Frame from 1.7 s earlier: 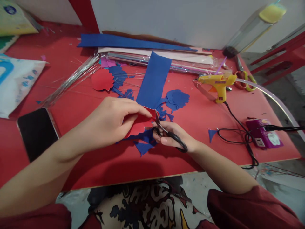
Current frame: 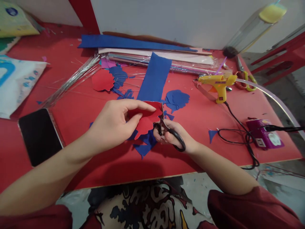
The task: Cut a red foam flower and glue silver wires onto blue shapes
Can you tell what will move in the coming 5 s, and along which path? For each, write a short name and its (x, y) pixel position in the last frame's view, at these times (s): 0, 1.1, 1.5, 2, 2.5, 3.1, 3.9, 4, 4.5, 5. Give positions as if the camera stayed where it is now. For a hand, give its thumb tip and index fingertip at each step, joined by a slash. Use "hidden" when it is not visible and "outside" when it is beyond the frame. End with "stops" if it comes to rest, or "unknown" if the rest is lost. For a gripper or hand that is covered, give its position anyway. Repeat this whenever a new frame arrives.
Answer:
black-handled scissors: (167, 131) (171, 129) (171, 127) (185, 117) (180, 116) (179, 116) (173, 122) (173, 122) (169, 127) (168, 133)
red leaf-shaped cutout: (148, 120) (154, 123) (156, 123) (158, 126) (155, 128) (155, 129) (155, 133) (154, 133) (146, 128) (145, 133)
left hand: (144, 113)/(154, 110) (149, 119)/(160, 114) (153, 120)/(162, 112) (153, 123)/(163, 116) (148, 122)/(162, 121) (149, 123)/(163, 120) (156, 123)/(157, 124) (155, 123)/(157, 126) (149, 111)/(148, 113) (151, 117)/(150, 120)
right hand: (165, 136)/(160, 134) (169, 132)/(161, 132) (170, 130)/(161, 132) (169, 119)/(168, 108) (164, 120)/(168, 109) (162, 122)/(167, 110) (159, 128)/(163, 115) (159, 128)/(162, 115) (157, 139)/(154, 123) (156, 146)/(150, 128)

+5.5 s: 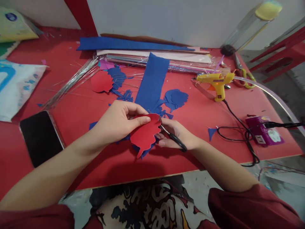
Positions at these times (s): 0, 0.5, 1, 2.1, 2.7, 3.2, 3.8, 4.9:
black-handled scissors: (169, 133) (172, 134) (172, 134) (171, 135) (179, 116) (176, 116) (172, 117) (172, 118)
red leaf-shaped cutout: (146, 134) (150, 135) (154, 134) (157, 132) (156, 133) (155, 133) (153, 132) (152, 129)
left hand: (151, 117)/(150, 121) (153, 119)/(154, 121) (159, 120)/(155, 122) (160, 119)/(156, 122) (159, 122)/(156, 122) (155, 122)/(155, 124) (154, 122)/(155, 124) (157, 119)/(151, 120)
right hand: (156, 145)/(150, 130) (161, 147)/(148, 134) (159, 143)/(148, 132) (152, 138)/(150, 135) (164, 119)/(163, 107) (162, 122)/(163, 109) (161, 124)/(161, 110) (162, 121)/(164, 109)

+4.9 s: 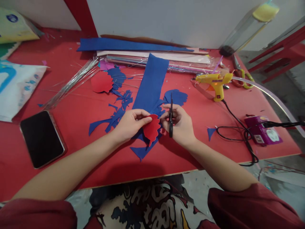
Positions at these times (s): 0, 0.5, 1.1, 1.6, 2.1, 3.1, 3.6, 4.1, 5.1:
black-handled scissors: (171, 117) (171, 115) (168, 104) (165, 108) (164, 112) (163, 117) (163, 117) (165, 112) (183, 112)
red leaf-shaped cutout: (152, 128) (145, 118) (144, 113) (141, 125) (136, 129) (127, 137) (127, 146) (127, 149) (123, 146)
left hand: (157, 119)/(151, 120) (150, 111)/(145, 112) (144, 111)/(140, 106) (142, 114)/(138, 117) unknown
right hand: (161, 121)/(164, 109) (162, 117)/(166, 105) (170, 111)/(171, 97) (170, 108)/(169, 101) (172, 112)/(172, 113) (154, 103)/(151, 98) (178, 100)/(178, 92) (174, 118)/(167, 108) (187, 118)/(191, 116)

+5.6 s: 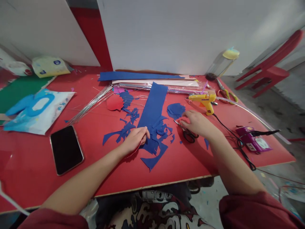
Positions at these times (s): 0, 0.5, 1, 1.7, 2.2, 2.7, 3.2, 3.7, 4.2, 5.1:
red leaf-shaped cutout: (134, 151) (135, 151) (134, 151) (134, 150) (135, 150) (134, 150) (135, 150) (135, 150) (144, 138) (157, 120)
red leaf-shaped cutout: (114, 103) (114, 103) (114, 103) (114, 103) (114, 103) (114, 103) (114, 103) (114, 103) (114, 103) (110, 96)
right hand: (181, 121)/(182, 120) (175, 111)/(174, 111) (178, 112)/(173, 112) (177, 108)/(174, 109) (182, 104)/(176, 102) (178, 111)/(176, 112) (177, 109)/(176, 112) (183, 105)/(178, 104) (152, 136)/(146, 133) (161, 124)/(156, 124)

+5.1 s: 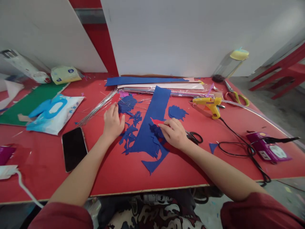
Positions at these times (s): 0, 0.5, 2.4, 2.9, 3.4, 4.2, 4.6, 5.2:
red leaf-shaped cutout: (158, 123) (158, 124) (171, 112) (172, 111) (171, 112) (154, 129) (155, 129) (165, 114)
wide blue foam strip: (153, 116) (157, 112) hidden (152, 87) (155, 96) stops
left hand: (125, 116)/(121, 105) (144, 134)/(150, 130) unknown
right hand: (162, 128)/(157, 127) (165, 130)/(157, 130) (176, 119)/(170, 116) (177, 117)/(171, 114) (176, 118)/(170, 115) (161, 135)/(154, 135) (162, 135)/(155, 134) (171, 119)/(163, 116)

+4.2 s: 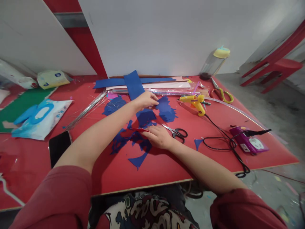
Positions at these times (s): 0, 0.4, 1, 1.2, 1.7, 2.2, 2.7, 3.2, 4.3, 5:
red leaf-shaped cutout: (139, 129) (140, 129) (150, 114) (147, 115) (146, 116) (159, 105) (157, 106) (155, 107) (150, 107) (155, 107)
blue foam scraps: (140, 145) (140, 145) (139, 150) (136, 153) (106, 137) (105, 129) stops
bundle of silver wires: (88, 109) (88, 109) (88, 109) (88, 109) (88, 109) (88, 109) (88, 109) (88, 109) (115, 91) (90, 92)
left hand: (158, 104)/(159, 103) (163, 109)/(163, 109) (151, 152)/(155, 134) (149, 154)/(153, 138) (120, 132)/(120, 122) (144, 139)/(144, 126) (140, 147)/(139, 133) (108, 113)/(113, 109) (106, 97)/(110, 98) (104, 85)/(105, 83)
right hand: (146, 135)/(140, 135) (147, 134)/(141, 134) (156, 119)/(149, 116) (153, 121)/(145, 117) (152, 123)/(146, 119) (155, 118)/(157, 105) (154, 119)/(155, 105) (152, 121)/(153, 107) (149, 124)/(148, 109) (151, 121)/(151, 116)

